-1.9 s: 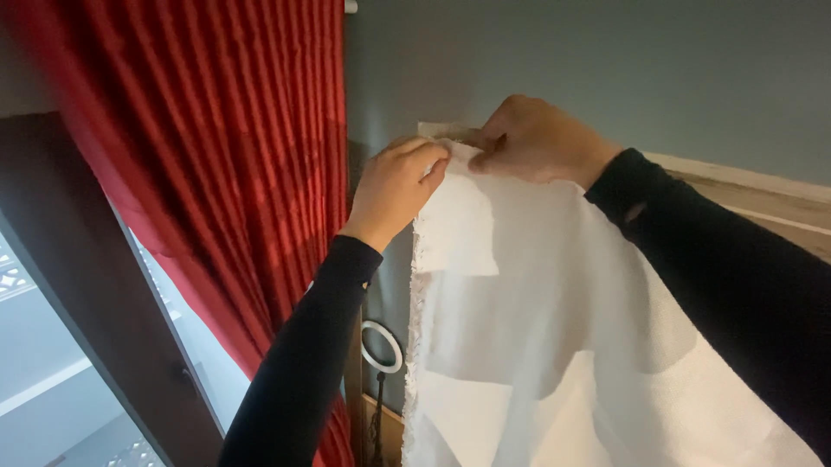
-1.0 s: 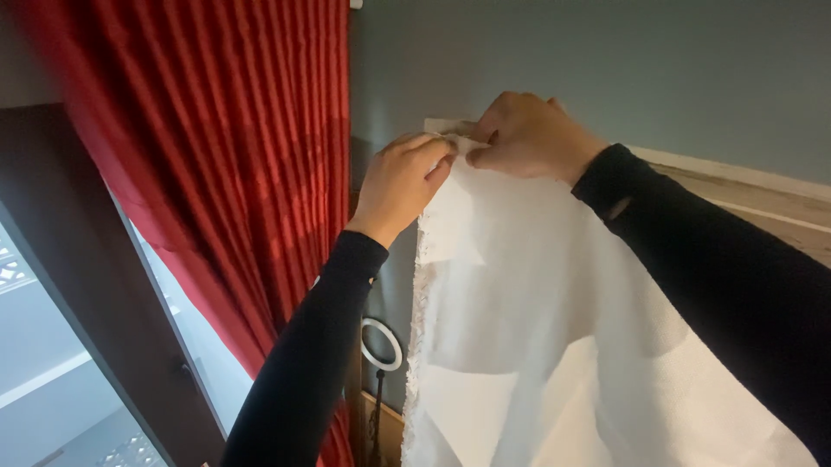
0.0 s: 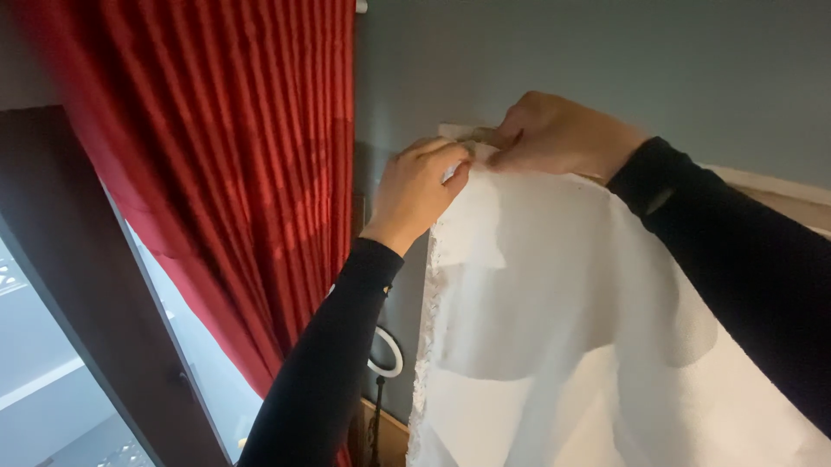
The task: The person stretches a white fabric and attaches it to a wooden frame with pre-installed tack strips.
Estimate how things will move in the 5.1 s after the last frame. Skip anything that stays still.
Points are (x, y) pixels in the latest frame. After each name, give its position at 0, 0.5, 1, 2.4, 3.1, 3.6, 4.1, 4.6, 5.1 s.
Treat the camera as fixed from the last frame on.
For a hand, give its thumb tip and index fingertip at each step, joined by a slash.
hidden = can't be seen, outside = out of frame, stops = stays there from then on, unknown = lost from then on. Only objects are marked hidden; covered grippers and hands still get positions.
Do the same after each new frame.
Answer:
white fabric with frayed edge: (588, 333) (592, 338) (592, 346) stops
left hand: (467, 166)/(465, 159) (468, 165)/(466, 161) (470, 169)/(467, 164) (476, 169)/(471, 165) (476, 174)/(475, 169) (483, 176)/(479, 174) (484, 175)/(480, 171) (480, 178)/(478, 176) (484, 175)/(479, 164)
right hand: (497, 166)/(519, 164) (491, 165)/(517, 163) (504, 164)/(532, 170) (486, 169)/(530, 176) (496, 173)/(522, 180) (495, 166)/(527, 172) (502, 167)/(543, 168) (505, 167)/(525, 174) (499, 164)/(523, 167)

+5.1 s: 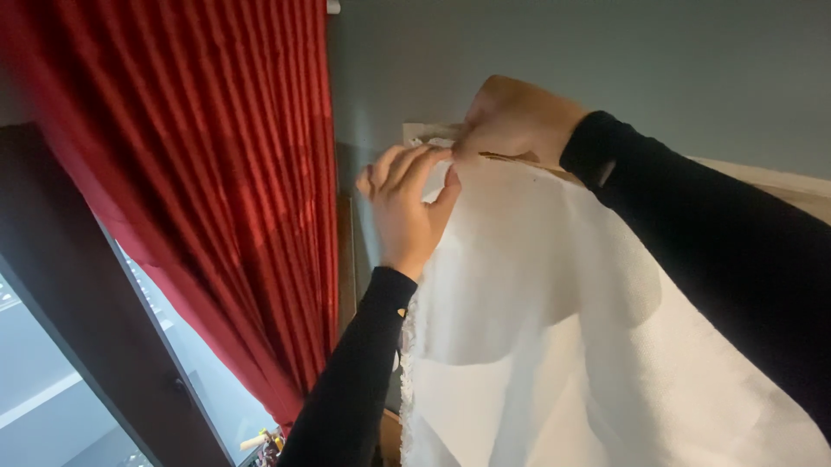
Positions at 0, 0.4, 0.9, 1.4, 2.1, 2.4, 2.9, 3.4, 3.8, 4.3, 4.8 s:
left hand: (452, 170)/(446, 159) (445, 169)/(443, 158) (443, 165)/(442, 155) (449, 171)/(446, 163) (454, 173)/(452, 165) (451, 172)/(450, 163) (450, 171)/(445, 165) (455, 172)/(452, 163) (462, 171)/(456, 164) (464, 172)/(459, 164) (472, 178)/(464, 175)
right hand: (465, 158)/(490, 158) (471, 167)/(501, 171) (468, 167)/(493, 175) (470, 165)/(503, 170) (473, 174)/(507, 179) (477, 170)/(489, 170) (473, 167)/(485, 169) (481, 169)/(493, 170) (479, 174)/(502, 180) (472, 167)/(499, 170) (481, 170)/(486, 161)

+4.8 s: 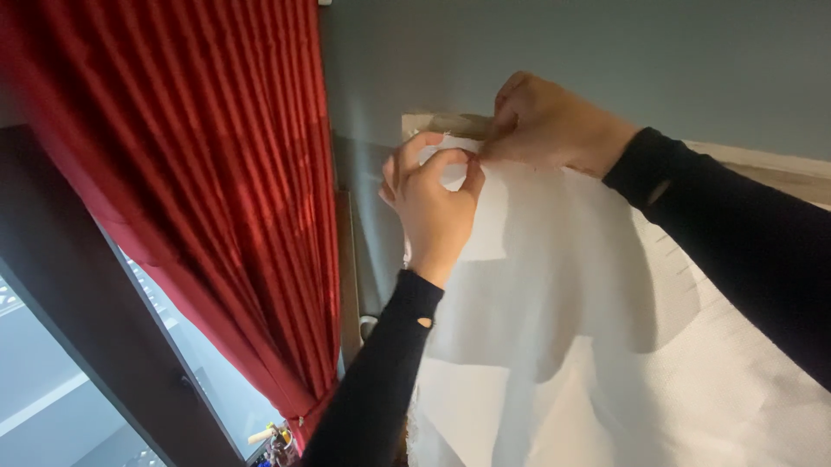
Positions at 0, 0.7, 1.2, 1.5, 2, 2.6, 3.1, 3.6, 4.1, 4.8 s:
white fabric with frayed edge: (576, 324) (577, 324) (572, 325) (574, 327) (577, 323) (569, 341) stops
left hand: (479, 169)/(471, 167) (485, 168)/(472, 167) (481, 165)/(467, 167) (482, 167)/(468, 167) (480, 167)/(471, 163) (456, 172)/(452, 167) (454, 170)/(452, 166) (461, 178)/(458, 168) (475, 180)/(470, 168) (466, 168)/(465, 149)
right hand: (489, 160)/(494, 151) (486, 160)/(497, 150) (474, 156)/(488, 148) (478, 159)/(487, 153) (486, 152)/(505, 146) (473, 175)/(492, 169) (479, 171)/(486, 174) (475, 172)/(494, 175) (483, 172)/(498, 172) (482, 173)/(502, 166)

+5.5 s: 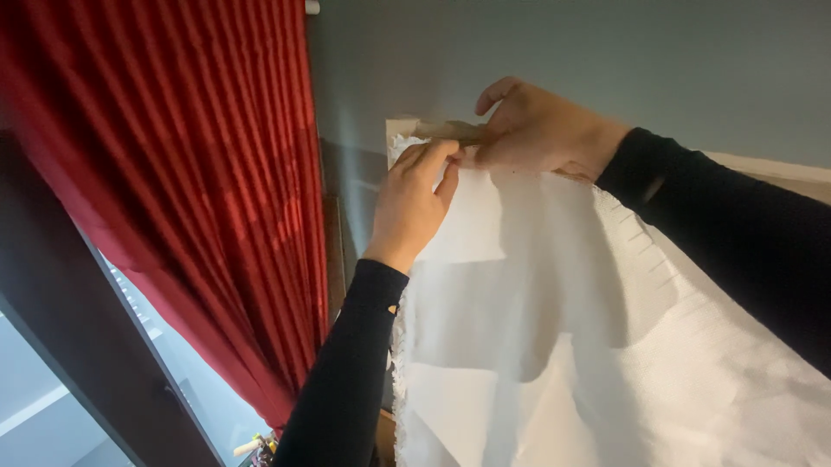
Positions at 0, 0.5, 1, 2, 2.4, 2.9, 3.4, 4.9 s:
left hand: (454, 165)/(452, 146) (455, 166)/(455, 156) (460, 169)/(464, 156) (470, 172)/(467, 162) (471, 170)/(466, 161) (469, 169)/(463, 162) (467, 169)/(463, 163) (474, 166)/(472, 161)
right hand: (469, 158)/(493, 169) (471, 167)/(494, 170) (482, 167)/(503, 168) (484, 162)/(504, 157) (481, 167)/(513, 175) (484, 169)/(510, 173) (481, 172)/(523, 181) (486, 171)/(519, 182)

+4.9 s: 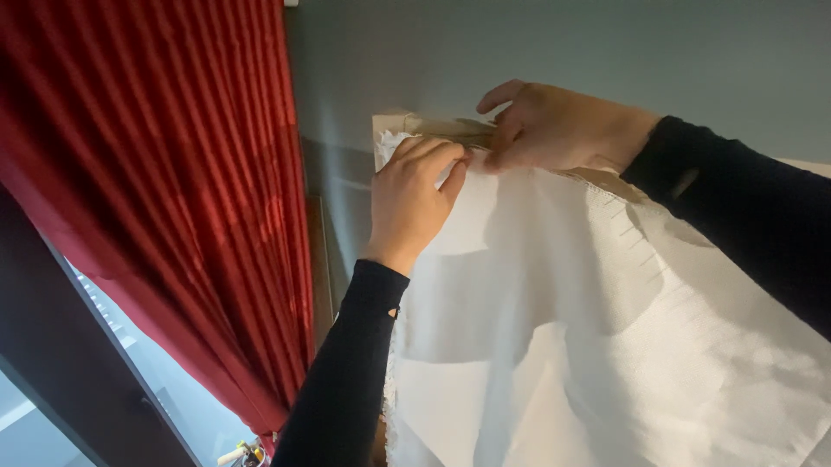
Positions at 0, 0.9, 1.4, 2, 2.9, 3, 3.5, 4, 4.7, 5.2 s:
white fabric with frayed edge: (569, 331) (570, 333) (574, 338) (575, 346) (586, 347) (587, 348) (585, 343) (590, 348) (587, 354) (590, 356)
left hand: (464, 161)/(463, 156) (469, 164)/(467, 157) (484, 171)/(476, 152) (481, 169)/(475, 167) (490, 170)/(483, 163) (490, 172)/(484, 166) (488, 167)/(485, 161) (496, 174)/(487, 144) (503, 179)/(497, 170) (505, 177)/(499, 171)
right hand: (476, 167)/(509, 179) (485, 167)/(514, 176) (498, 167)/(511, 152) (505, 181)/(528, 174) (518, 175)/(533, 182) (518, 173)/(533, 180) (525, 172)/(534, 178) (525, 172)/(540, 176) (526, 182)/(539, 185) (542, 180)/(552, 182)

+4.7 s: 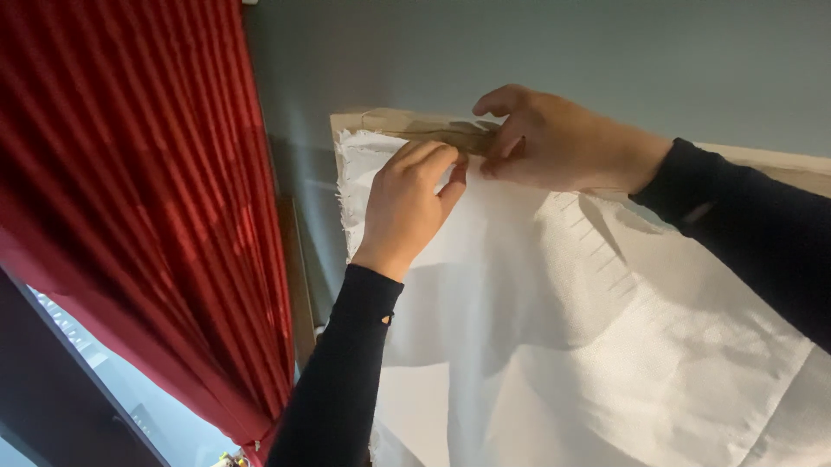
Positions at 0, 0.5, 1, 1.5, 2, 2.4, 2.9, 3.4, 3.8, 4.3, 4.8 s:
left hand: (461, 173)/(455, 164) (462, 170)/(456, 166) (467, 172)/(460, 159) (468, 172)/(462, 166) (471, 167)/(467, 163) (468, 165)/(460, 153) (481, 158)/(485, 146) (478, 171)/(454, 162) (480, 173)/(462, 159) stops
right hand: (482, 174)/(496, 177) (497, 171)/(507, 173) (491, 174)/(502, 176) (497, 171)/(512, 176) (497, 173)/(520, 172) (498, 174)/(522, 173) (475, 166)/(507, 174) (483, 173)/(507, 179) stops

